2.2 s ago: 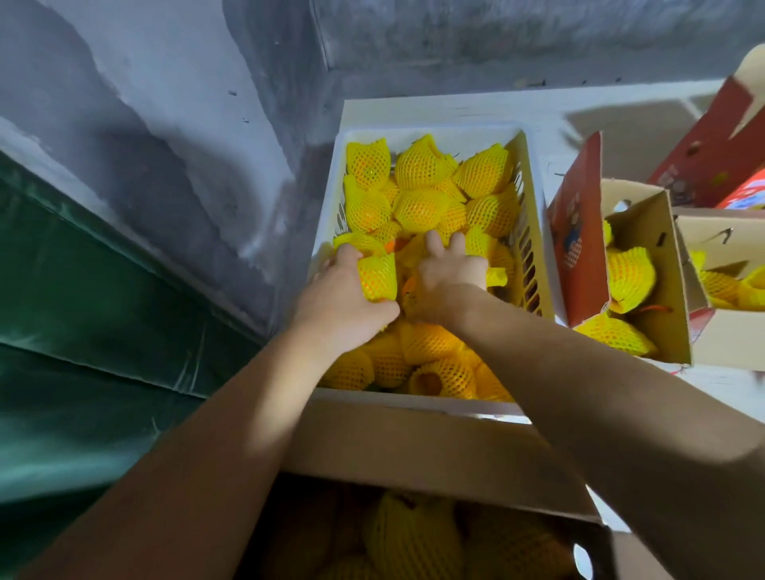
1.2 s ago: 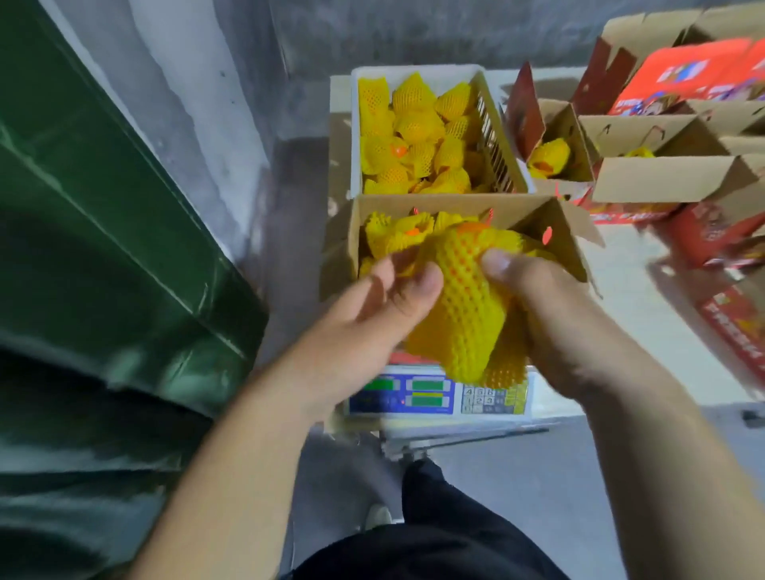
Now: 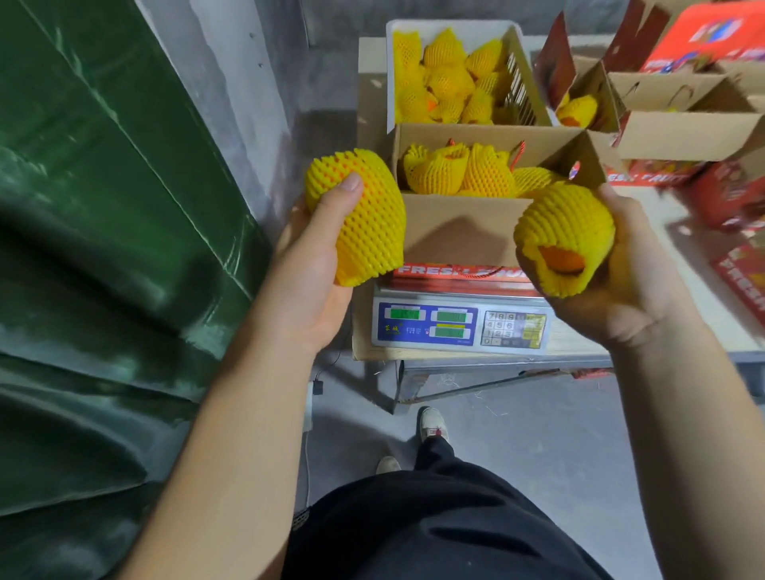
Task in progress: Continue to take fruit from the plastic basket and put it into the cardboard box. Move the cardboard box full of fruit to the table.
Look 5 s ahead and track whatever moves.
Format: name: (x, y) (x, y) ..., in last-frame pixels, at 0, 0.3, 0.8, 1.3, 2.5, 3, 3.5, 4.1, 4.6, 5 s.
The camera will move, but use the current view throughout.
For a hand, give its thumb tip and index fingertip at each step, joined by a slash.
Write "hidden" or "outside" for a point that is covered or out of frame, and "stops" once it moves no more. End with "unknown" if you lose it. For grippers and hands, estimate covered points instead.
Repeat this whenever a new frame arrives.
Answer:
cardboard fruit box with red print: (490, 209) (490, 209) (490, 209) (490, 209) (490, 209) (490, 209) (490, 209) (485, 210) (526, 219) (719, 250)
orange in yellow foam net: (359, 215) (373, 230) (374, 231) (392, 215) (473, 74) (435, 177) (451, 186) stops
orange in yellow foam net: (564, 237) (573, 212) outside stops
left hand: (356, 184)/(353, 176) (382, 191)/(369, 187) (388, 194)/(364, 183) (384, 179)/(373, 168) (359, 191)/(326, 178) (386, 196)/(382, 179) (392, 199)/(390, 182) (416, 180)/(411, 181) (446, 182)/(484, 169) (679, 158)/(710, 142)
right hand: (592, 183)/(537, 190) (606, 144)/(549, 157) (515, 126)/(544, 118) (398, 184)/(381, 156) (454, 98)/(498, 34) (431, 189)/(432, 155) (434, 188)/(433, 158) (572, 188)/(573, 182) (694, 202)/(667, 185) outside

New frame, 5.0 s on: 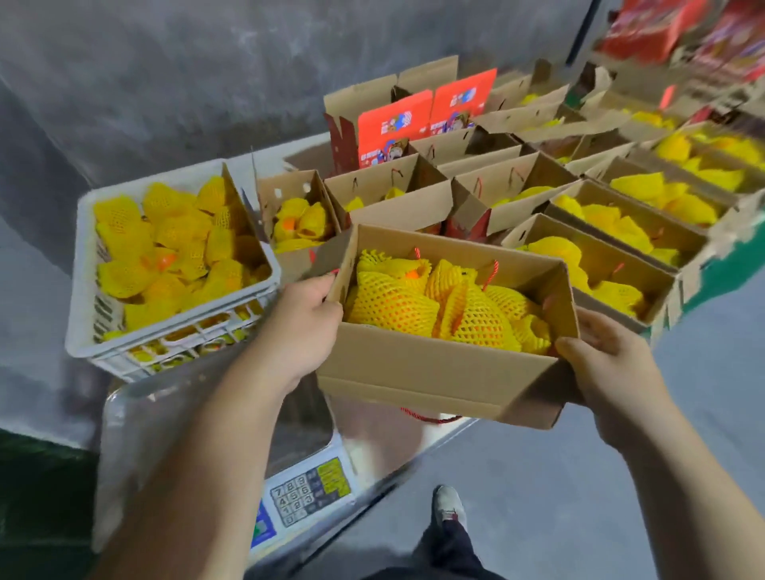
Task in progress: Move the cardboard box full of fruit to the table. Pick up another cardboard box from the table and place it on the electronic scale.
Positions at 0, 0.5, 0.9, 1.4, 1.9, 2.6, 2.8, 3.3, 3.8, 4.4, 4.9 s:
cardboard fruit box with red print: (448, 325) (502, 299) (489, 314) (490, 321) (494, 304) (502, 302) stops
cardboard fruit box with red print: (514, 197) (514, 197) (514, 197) (514, 197) (514, 197) (498, 205) (495, 208) (510, 155) (482, 148) (246, 376) (174, 403)
left hand: (331, 301)/(356, 272) (435, 298)/(400, 280) (435, 324)/(420, 318) (451, 316)/(427, 325) (494, 307)/(453, 302) (479, 207)/(460, 199) (472, 214)/(462, 212) (486, 160)/(489, 157) (455, 154)/(450, 158) (40, 556)/(69, 517) outside/(1, 439)
right hand: (561, 341)/(554, 304) (564, 327)/(575, 337) (513, 288)/(505, 254) (529, 290)/(519, 287) (528, 272)/(522, 259) (564, 183)/(566, 178) (565, 182)/(565, 181) (588, 99)/(584, 107) (574, 76)/(564, 87) (352, 254)/(360, 271) (268, 337)/(271, 343)

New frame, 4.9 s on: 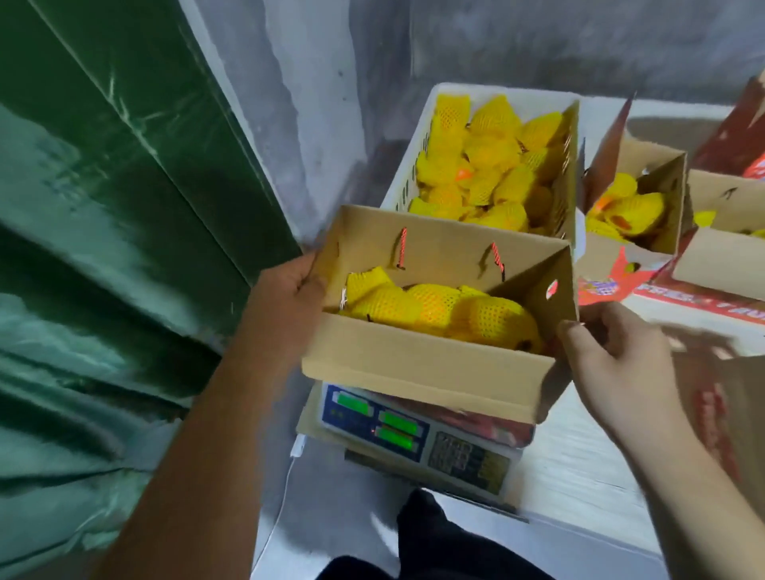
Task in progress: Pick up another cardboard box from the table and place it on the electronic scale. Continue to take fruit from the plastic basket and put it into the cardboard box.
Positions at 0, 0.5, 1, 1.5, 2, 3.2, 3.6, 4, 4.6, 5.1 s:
cardboard fruit box with red print: (440, 317) (434, 331) (440, 329) stops
orange in yellow foam net: hidden hidden hidden hidden hidden (454, 203) (458, 208) (464, 207) (463, 215) (462, 171)
orange in yellow foam net: hidden hidden hidden hidden hidden hidden hidden (480, 145) (493, 138) (520, 146)
orange in yellow foam net: (496, 120) (496, 120) (496, 120) (496, 120) (496, 120) (493, 118) (491, 123) (497, 123) (509, 120) (513, 100)
left hand: (326, 263)/(344, 264) (303, 279)/(318, 292) (241, 344)/(253, 347) (240, 334)/(258, 340) (427, 215)/(445, 214) (442, 182)/(446, 167) (455, 205)/(443, 187) (458, 211)/(470, 174) (462, 212)/(472, 193) (473, 170)/(454, 146)
right hand: (566, 325)/(566, 333) (549, 368)/(567, 347) (380, 421)/(377, 395) (364, 401)/(359, 382) (425, 230)/(423, 223) (465, 156)/(480, 107) (460, 159)/(474, 117) (470, 151)/(479, 117) (487, 153)/(495, 118) (510, 112)/(515, 76)

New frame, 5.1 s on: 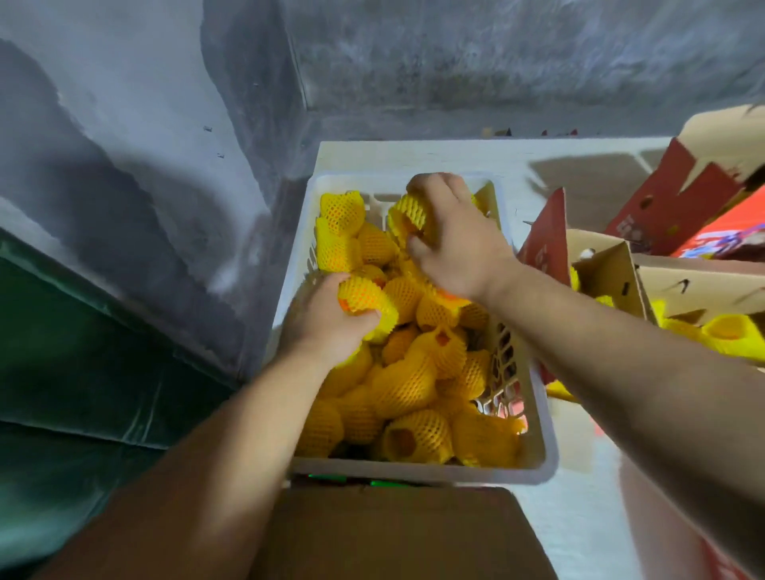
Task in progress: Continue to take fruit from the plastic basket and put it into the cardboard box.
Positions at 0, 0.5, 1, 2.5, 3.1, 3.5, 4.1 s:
orange in yellow foam net: (366, 307) outside outside hidden hidden hidden hidden
orange in yellow foam net: (344, 365) outside outside hidden hidden hidden hidden
orange in yellow foam net: (436, 287) outside hidden hidden hidden hidden hidden
left hand: (380, 312)/(348, 272) outside outside unknown
right hand: (413, 242)/(410, 192) outside unknown

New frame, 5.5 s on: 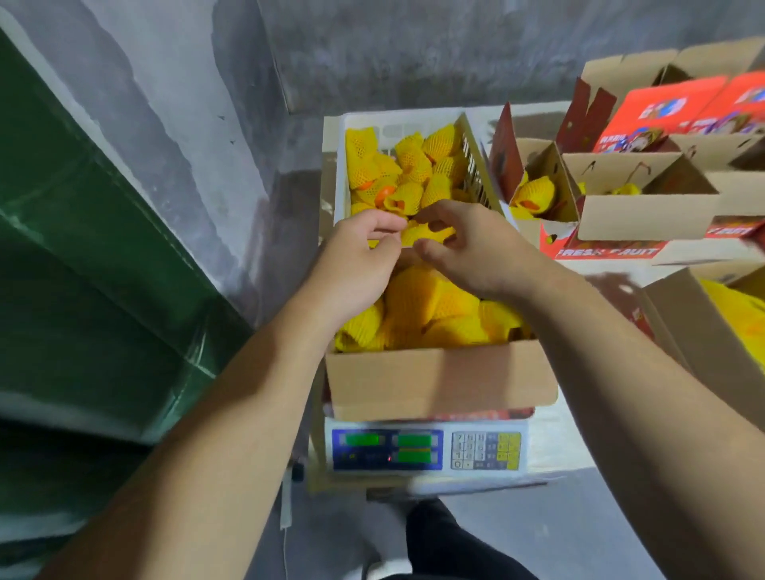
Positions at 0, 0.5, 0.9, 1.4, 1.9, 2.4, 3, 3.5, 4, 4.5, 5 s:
orange in yellow foam net: hidden (415, 180) (409, 192) (405, 210) (367, 157) (414, 305) hidden hidden hidden hidden hidden
orange in yellow foam net: hidden hidden (433, 210) (428, 218) (473, 161) (534, 273) (406, 331) (275, 390) (269, 405) (297, 416) (320, 402)
orange in yellow foam net: hidden hidden hidden hidden (499, 120) (547, 215) (481, 265) (481, 345) (474, 381) (420, 433) (484, 310)
left hand: (392, 234)/(409, 220) (418, 197)/(414, 185) (424, 203)/(410, 184) (418, 216)/(403, 198) (362, 119)/(344, 114) (396, 248)/(380, 242) (443, 436)/(381, 330) (224, 505)/(244, 377) (213, 456)/(272, 404) (253, 447)/(288, 408) (284, 419)/(294, 386)
right hand: (416, 242)/(414, 218) (425, 218)/(431, 178) (425, 212)/(422, 200) (430, 225)/(427, 205) (485, 115)/(481, 118) (546, 232)/(510, 245) (437, 298)/(461, 261) (537, 351)/(446, 353) (503, 393)/(451, 398) (450, 427)/(424, 427) (517, 273)/(547, 241)

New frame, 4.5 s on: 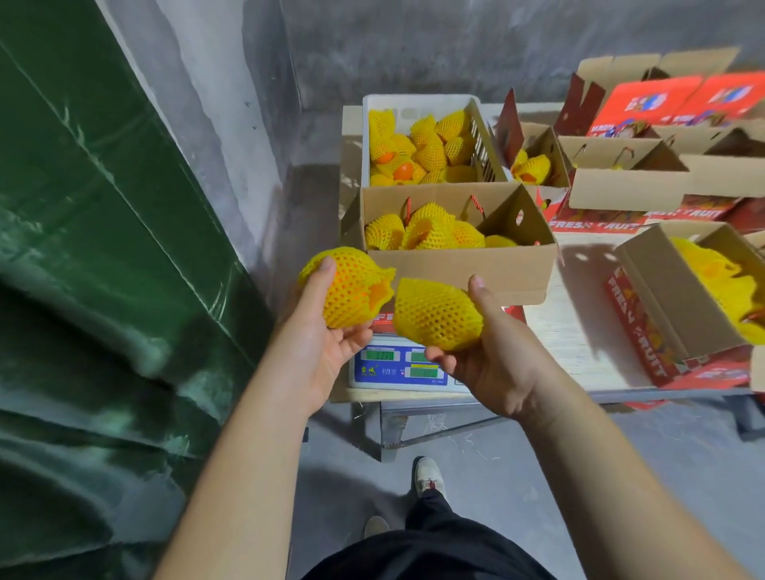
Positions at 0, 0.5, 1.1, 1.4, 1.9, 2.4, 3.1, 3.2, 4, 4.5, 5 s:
orange in yellow foam net: (347, 287) (365, 279) (394, 254) (394, 260) (439, 213) (462, 215) (467, 218) (468, 217) (473, 253) (473, 253) hidden
orange in yellow foam net: (438, 315) (490, 225) (490, 225) (490, 225) (490, 225) (490, 225) (490, 225) (490, 225) (490, 225) hidden hidden
left hand: (335, 262)/(344, 272) (357, 245)/(350, 253) (387, 263)/(370, 223) (379, 258)/(340, 221) (365, 267)/(367, 253) (375, 267)/(379, 255) (373, 268)/(375, 256) (373, 265)/(374, 253) (415, 137)/(421, 129) (410, 169)/(407, 171) (405, 175)/(402, 173)
right hand: (466, 277)/(444, 292) (518, 176)/(540, 161) (401, 272)/(403, 224) (384, 298)/(396, 239) (421, 227)/(450, 195) (436, 238)/(467, 192) (438, 239)/(466, 194) (440, 236)/(464, 192) (462, 140)/(459, 133) (412, 184)/(413, 171) (402, 180)/(416, 171)

